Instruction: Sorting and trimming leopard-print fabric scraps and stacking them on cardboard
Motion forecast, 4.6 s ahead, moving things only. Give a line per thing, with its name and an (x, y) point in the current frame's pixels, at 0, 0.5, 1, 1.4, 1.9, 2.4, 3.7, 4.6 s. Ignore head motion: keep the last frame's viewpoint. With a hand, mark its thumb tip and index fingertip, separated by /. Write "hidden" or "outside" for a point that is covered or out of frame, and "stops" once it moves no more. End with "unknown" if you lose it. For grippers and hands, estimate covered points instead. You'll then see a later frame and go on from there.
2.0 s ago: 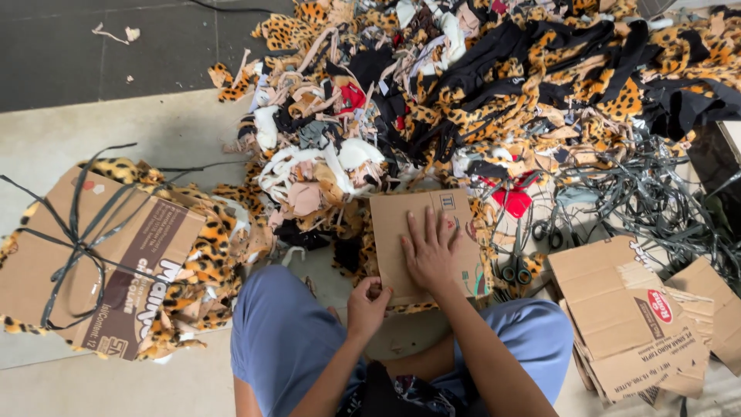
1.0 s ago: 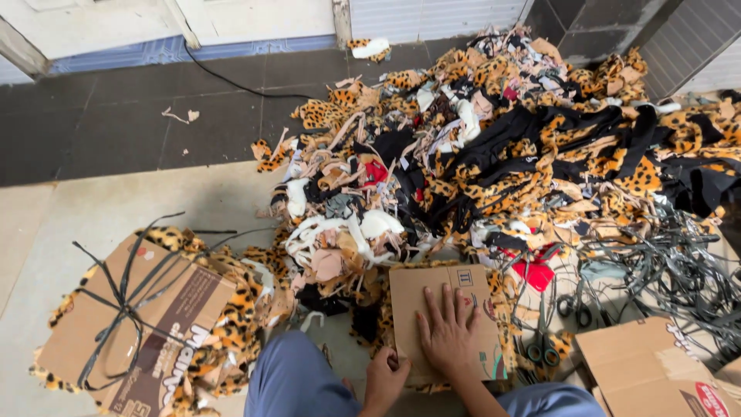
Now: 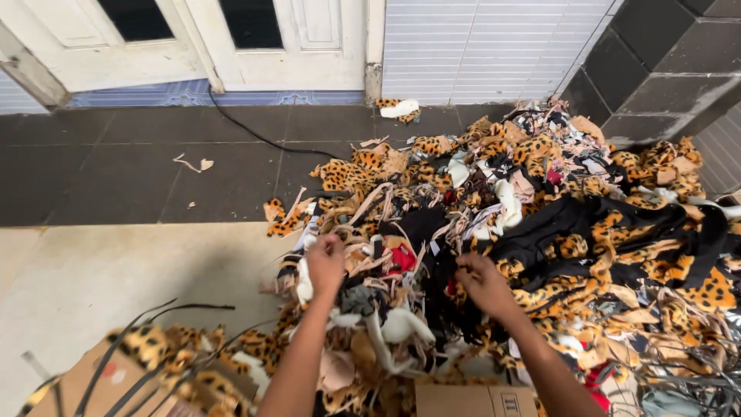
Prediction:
bunch of mixed fabric scraps: (380, 208) (380, 208) (384, 197) (396, 184) (371, 286) stops
lavender fabric strip: hidden hidden hidden hidden hidden (336, 339) (308, 384) (308, 384)
long leopard-print scrap with tan backing: hidden hidden hidden hidden hidden hidden (392, 393) outside
left hand: (339, 243)/(342, 244) (322, 196)/(323, 213) (389, 198)/(372, 189) (401, 227)/(383, 150) (416, 350)/(401, 308) (323, 289)/(301, 280) (374, 390)/(370, 380) (382, 402)/(378, 401)
right hand: (456, 273)/(457, 260) (407, 164)/(427, 159) (369, 201)/(403, 178) (383, 223)/(409, 166) (418, 331)/(442, 305) (406, 349)/(439, 302) outside/(409, 375) outside

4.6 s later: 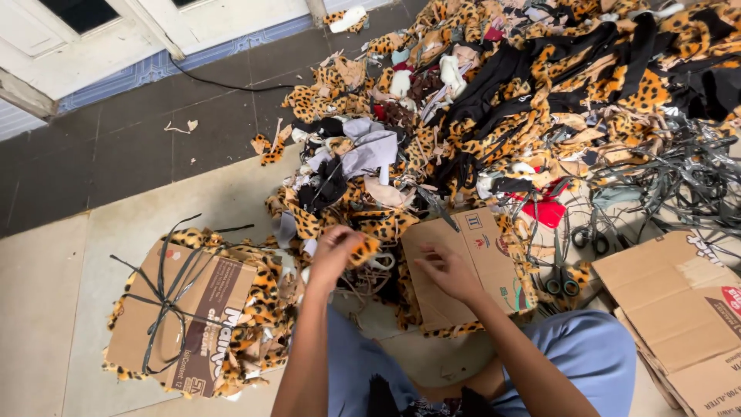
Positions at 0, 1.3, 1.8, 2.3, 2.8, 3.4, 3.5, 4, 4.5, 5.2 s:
long leopard-print scrap with tan backing: (362, 249) (455, 262) (455, 284) (452, 259) (461, 248) (460, 228) (459, 228) (451, 231) (448, 235) (446, 238)
left hand: (363, 235)/(361, 237) (426, 274)/(431, 267) (423, 269)/(433, 255) (419, 259)/(418, 253) (457, 194)/(443, 182) (436, 223)/(432, 218) (429, 220)/(427, 219) (413, 229)/(417, 226) (419, 259)/(414, 260) (433, 274)/(414, 274)
right hand: (416, 262)/(420, 247) (491, 272)/(480, 251) (474, 284)/(491, 274) (479, 243)/(487, 237) (481, 236)/(483, 228) (480, 215)/(489, 210) (482, 216)/(496, 205) (436, 244)/(429, 223) (439, 251)/(437, 224) (441, 249)/(443, 223)

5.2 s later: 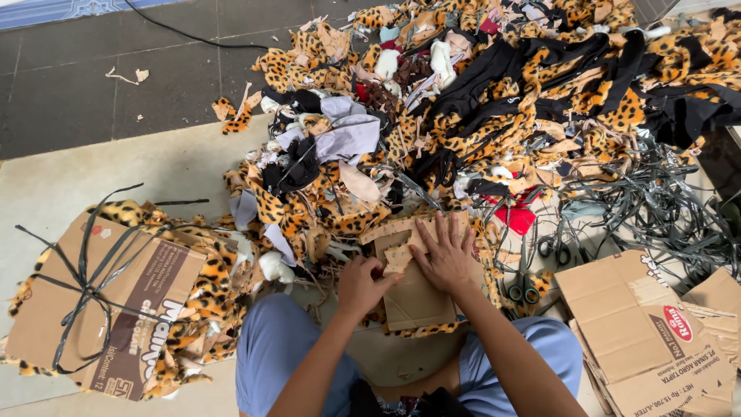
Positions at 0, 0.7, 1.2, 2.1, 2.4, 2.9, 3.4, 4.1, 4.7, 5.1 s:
long leopard-print scrap with tan backing: (417, 237) (420, 234) (445, 232) (431, 237) (425, 238) (423, 242) stops
dark-handled scissors: (522, 281) (522, 281) (514, 258) (528, 269) (470, 310) (418, 309) (399, 291) (396, 289) (394, 288) (387, 284)
left hand: (400, 274)/(380, 272) (396, 259)/(396, 259) (419, 247)/(420, 227) (370, 278)/(364, 272) (377, 284)/(374, 279) (382, 283)/(376, 281) (381, 281)/(382, 278) (372, 280)/(377, 274) (367, 284)/(375, 282) (370, 278)/(373, 275)
right hand: (411, 248)/(415, 220) (409, 257)/(410, 232) (503, 253)/(510, 248) (526, 283)/(528, 269) (473, 319)/(460, 306) (423, 304)/(430, 320) (402, 291)/(416, 300) (400, 296)/(411, 298) (397, 299)/(405, 297) (389, 287)/(399, 292)

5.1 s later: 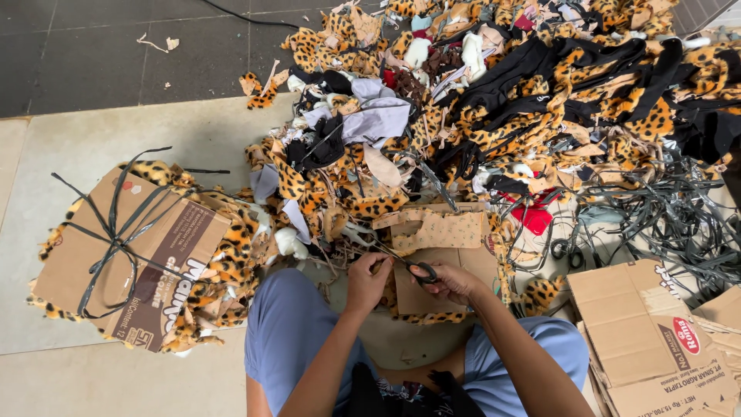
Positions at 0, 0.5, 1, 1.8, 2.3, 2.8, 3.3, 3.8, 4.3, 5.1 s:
long leopard-print scrap with tan backing: (443, 232) (444, 230) (448, 230) (452, 211) (452, 227) stops
dark-handled scissors: (409, 264) (437, 279) (496, 218) (516, 206) (526, 274) (534, 273) stops
wide leopard-print fabric piece: hidden hidden hidden hidden (357, 187) (372, 163) (373, 198) (409, 230) (451, 255) (434, 270)
left hand: (388, 260)/(390, 257) (379, 226)/(367, 227) (426, 252)/(417, 246) (416, 233)/(420, 232) (363, 204)/(359, 200) (354, 154)/(352, 156) (372, 220)/(371, 195) (377, 255)/(379, 244) (406, 282)/(412, 279) (387, 271)/(379, 269)
right hand: (407, 269)/(416, 276) (442, 285)/(440, 295) (473, 230)/(497, 223) (498, 217)/(516, 209) (525, 288)/(534, 292) (413, 203)/(417, 178) (386, 179)/(383, 168) (440, 207)/(433, 193) (508, 239)/(493, 241) (481, 261)/(490, 261)

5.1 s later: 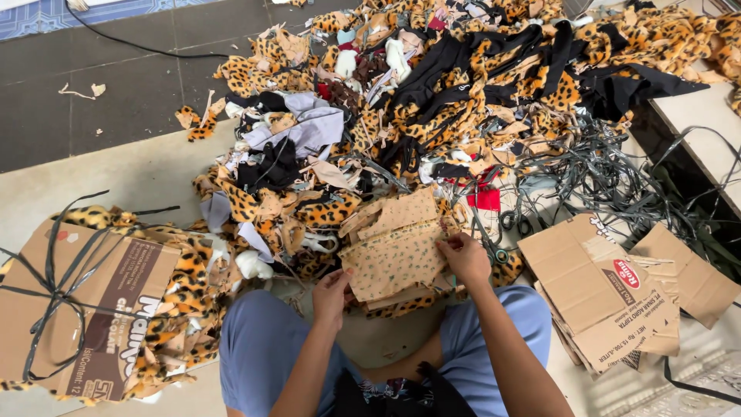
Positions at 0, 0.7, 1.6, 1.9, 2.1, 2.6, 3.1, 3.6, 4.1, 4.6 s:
left hand: (352, 272)/(345, 272) (364, 265)/(359, 264) (386, 274)/(384, 269) (388, 275)/(387, 267) (385, 277)/(386, 264) (385, 283)/(387, 267) (383, 284)/(386, 265) (371, 287)/(364, 261) (260, 230)/(256, 229) (287, 251)/(279, 251)
right hand: (437, 245)/(447, 243) (452, 239)/(457, 238) (411, 261)/(408, 234) (385, 251)/(384, 226) (379, 250)/(380, 221) (384, 254)/(387, 226) (383, 253)/(387, 225) (380, 259)/(385, 228) (308, 219)/(304, 208) (307, 209)/(290, 189)

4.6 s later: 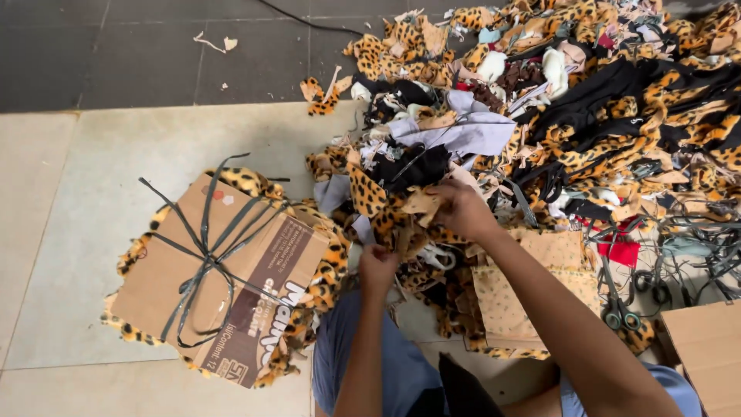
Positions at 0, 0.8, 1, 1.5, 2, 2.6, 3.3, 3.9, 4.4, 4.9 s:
clump of tan and leopard-print scraps: (417, 213) (433, 154) (432, 166) (442, 171) (457, 170) (457, 170) hidden hidden hidden hidden
clump of black and pink scraps: hidden (422, 227) (429, 225) (402, 200) (407, 182) hidden hidden hidden hidden hidden
small orange-tan fabric scrap: hidden hidden hidden hidden hidden (406, 195) (523, 243) (546, 249) (550, 247) (556, 245)
left hand: (396, 254)/(385, 252) (403, 221)/(391, 205) (444, 250)/(419, 203) (400, 179)/(377, 164) (400, 158)/(396, 157) (405, 198)/(399, 182) (494, 241)/(499, 227) (516, 255)/(512, 253) (526, 244)/(522, 250) (545, 259)/(549, 256)
right hand: (436, 218)/(424, 192) (449, 178)/(443, 156) (447, 186)/(448, 180) (438, 216)/(437, 193) (402, 222)/(406, 192) (444, 222)/(435, 182) (555, 246)/(548, 239) (564, 243)/(569, 238) (566, 239)/(569, 233) (563, 242)/(564, 229)

